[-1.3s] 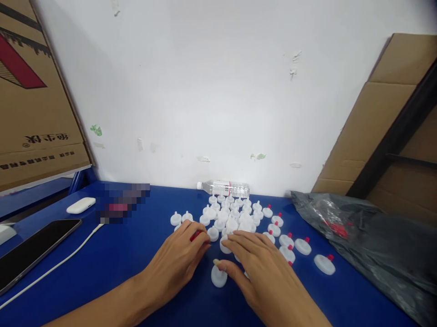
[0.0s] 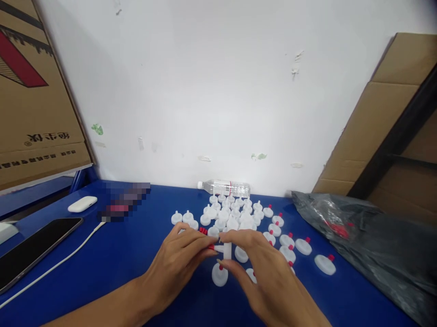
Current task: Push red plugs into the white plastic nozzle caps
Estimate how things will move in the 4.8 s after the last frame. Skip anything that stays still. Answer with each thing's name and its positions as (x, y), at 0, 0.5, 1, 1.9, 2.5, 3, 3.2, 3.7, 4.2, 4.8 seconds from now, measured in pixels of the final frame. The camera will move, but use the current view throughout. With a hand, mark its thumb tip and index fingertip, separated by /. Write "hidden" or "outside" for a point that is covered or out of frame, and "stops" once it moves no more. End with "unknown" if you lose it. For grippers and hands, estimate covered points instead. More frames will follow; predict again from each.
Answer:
white nozzle cap: (227, 251) (224, 262) (231, 255) stops
white nozzle cap: (214, 233) (214, 233) (218, 241) (218, 246) (226, 253) (234, 240) (233, 244) (231, 247) (231, 248) (231, 252)
small red plug: (212, 247) (210, 257) hidden hidden hidden hidden hidden hidden hidden hidden
left hand: (213, 250)/(221, 241) (205, 255)/(208, 269) (211, 245)/(221, 241) (208, 251)/(227, 238) (215, 254)/(219, 244) (200, 237)/(201, 234) (199, 236)/(201, 235) (203, 243)/(207, 244) (204, 242)/(206, 245) (215, 256)/(221, 249)
right hand: (234, 259)/(221, 239) (235, 266)/(213, 251) (247, 244)/(239, 225) (238, 249)/(224, 245) (227, 258)/(219, 243) (236, 247)/(230, 228) (234, 249)/(227, 231) (232, 252)/(225, 234) (231, 254)/(224, 235) (232, 260)/(223, 241)

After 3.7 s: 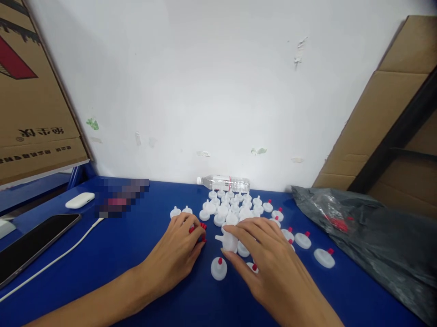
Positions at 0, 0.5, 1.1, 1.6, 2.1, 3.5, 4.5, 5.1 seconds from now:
white nozzle cap: (229, 242) (229, 243) (229, 247) (226, 250) (223, 261) (211, 248) stops
white nozzle cap: hidden hidden hidden hidden hidden hidden (252, 224) (234, 243)
small red plug: hidden hidden (213, 248) (214, 249) (211, 261) (217, 242) stops
left hand: (201, 238)/(205, 239) (202, 237)/(205, 240) (213, 251)/(219, 244) (215, 249)/(219, 240) (212, 259)/(207, 267) (200, 233)/(213, 228) (201, 236)/(205, 239) (207, 241)/(215, 235)
right hand: (230, 247)/(223, 229) (229, 248)/(222, 230) (230, 255)/(221, 236) (223, 256)/(212, 237) (227, 261)/(211, 241) (235, 250)/(241, 217) (246, 232)/(248, 218) (245, 252)/(226, 231)

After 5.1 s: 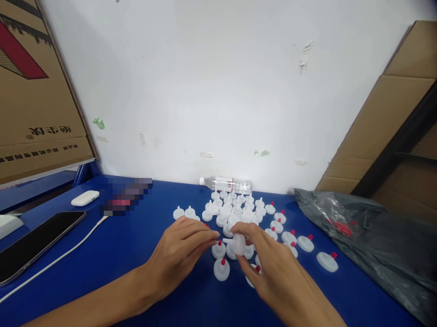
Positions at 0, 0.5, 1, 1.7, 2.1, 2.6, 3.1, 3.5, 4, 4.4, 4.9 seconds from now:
white nozzle cap: (238, 244) (232, 248) (224, 251) (235, 253) (240, 258) (249, 254) (256, 251) stops
small red plug: hidden hidden hidden (224, 244) (230, 247) (232, 249) stops
left hand: (211, 241)/(219, 236) (216, 248)/(223, 237) (213, 248)/(220, 255) (210, 240)/(212, 242) (212, 245)/(225, 235) (205, 238)/(207, 235) (202, 238)/(204, 244) (205, 236)/(212, 237) (202, 240)/(215, 243) (202, 245)/(221, 248) (205, 242)/(218, 242)
right hand: (248, 253)/(229, 232) (240, 258)/(224, 237) (233, 260)/(221, 249) (222, 263)/(220, 243) (223, 263)/(217, 237) (217, 274)/(214, 240) (251, 237)/(244, 224) (249, 248)/(243, 235) (244, 246)/(243, 224) (237, 249)/(236, 228) (241, 247)/(238, 231)

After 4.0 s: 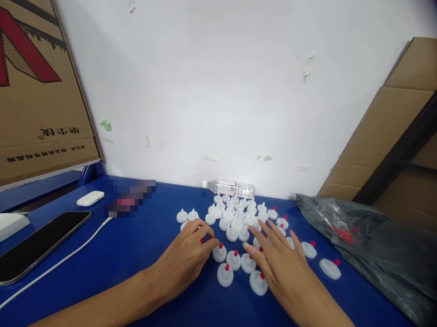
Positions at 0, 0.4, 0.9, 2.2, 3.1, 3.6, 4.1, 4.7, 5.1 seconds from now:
white nozzle cap: (243, 234) (243, 234) (251, 236) (238, 253) (238, 241) (246, 242) stops
small red plug: hidden hidden hidden (226, 251) (230, 236) (247, 234) stops
left hand: (207, 243)/(220, 247) (207, 249)/(225, 252) (210, 245)/(223, 246) (214, 254)/(229, 251) (215, 237)/(223, 235) (207, 240)/(219, 236) (208, 236)/(218, 233) (207, 235)/(216, 234) (208, 235)/(214, 237)
right hand: (249, 251)/(248, 228) (242, 254)/(240, 232) (247, 251)/(243, 235) (235, 264)/(224, 237) (240, 250)/(230, 249) (244, 249)/(237, 244) (265, 220)/(259, 219) (254, 209)/(254, 212) (257, 207)/(257, 210)

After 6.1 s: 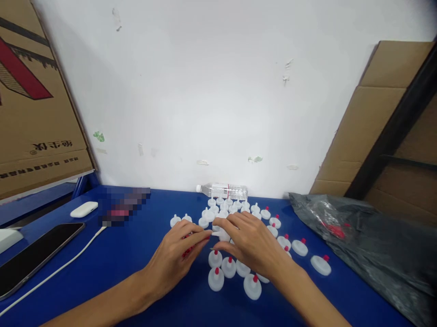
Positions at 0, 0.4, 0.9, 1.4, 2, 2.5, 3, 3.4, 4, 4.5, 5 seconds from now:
white nozzle cap: (223, 233) (216, 235) (214, 243) (236, 222) (292, 232) hidden hidden hidden (287, 235) stops
white nozzle cap: hidden hidden hidden hidden (248, 232) (248, 232) (248, 227) (246, 217) (232, 228) (221, 236) (221, 240)
small red plug: (209, 236) (200, 237) (200, 245) (223, 221) hidden hidden hidden hidden (291, 228) stops
left hand: (204, 241)/(215, 234) (201, 238)/(213, 231) (200, 241)/(201, 256) (198, 232)/(207, 237) (198, 240)/(205, 239) (196, 242)/(206, 236) (196, 243)/(208, 234) (200, 243)/(208, 246) (202, 242)/(210, 241) (203, 241)/(216, 237) (203, 242)/(218, 238)
right hand: (216, 249)/(215, 226) (207, 247)/(207, 229) (205, 253)/(205, 244) (233, 220)/(227, 217) (294, 226)/(294, 226) (250, 220)/(250, 226) (245, 225)/(247, 226) (245, 220)/(240, 212) (237, 232)/(221, 220) (223, 244)/(210, 230) (223, 248)/(208, 235)

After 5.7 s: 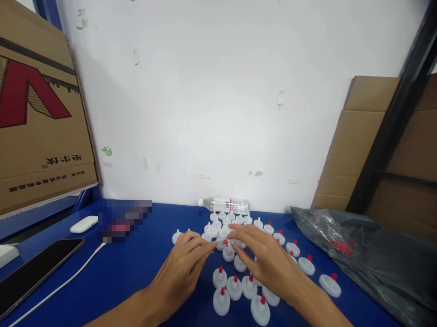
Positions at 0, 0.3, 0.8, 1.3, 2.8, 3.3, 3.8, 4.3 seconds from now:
white nozzle cap: (236, 243) (258, 233) (255, 248) stops
white nozzle cap: hidden hidden hidden (264, 233) (229, 260) (227, 260) (223, 259) hidden
small red plug: (225, 243) (252, 225) (256, 240) stops
left hand: (207, 252)/(223, 243) (202, 257)/(211, 252) (202, 259)/(212, 264) (207, 264)/(215, 265) (211, 265)/(226, 259) (212, 259)/(220, 257) (206, 253)/(216, 263) (206, 253)/(210, 272)
right hand: (237, 246)/(227, 240) (255, 227)/(253, 226) (255, 236)/(258, 241) (262, 231)/(261, 234) (227, 260)/(219, 254) (233, 262)/(210, 249) (227, 265)/(206, 242) (219, 270)/(199, 249)

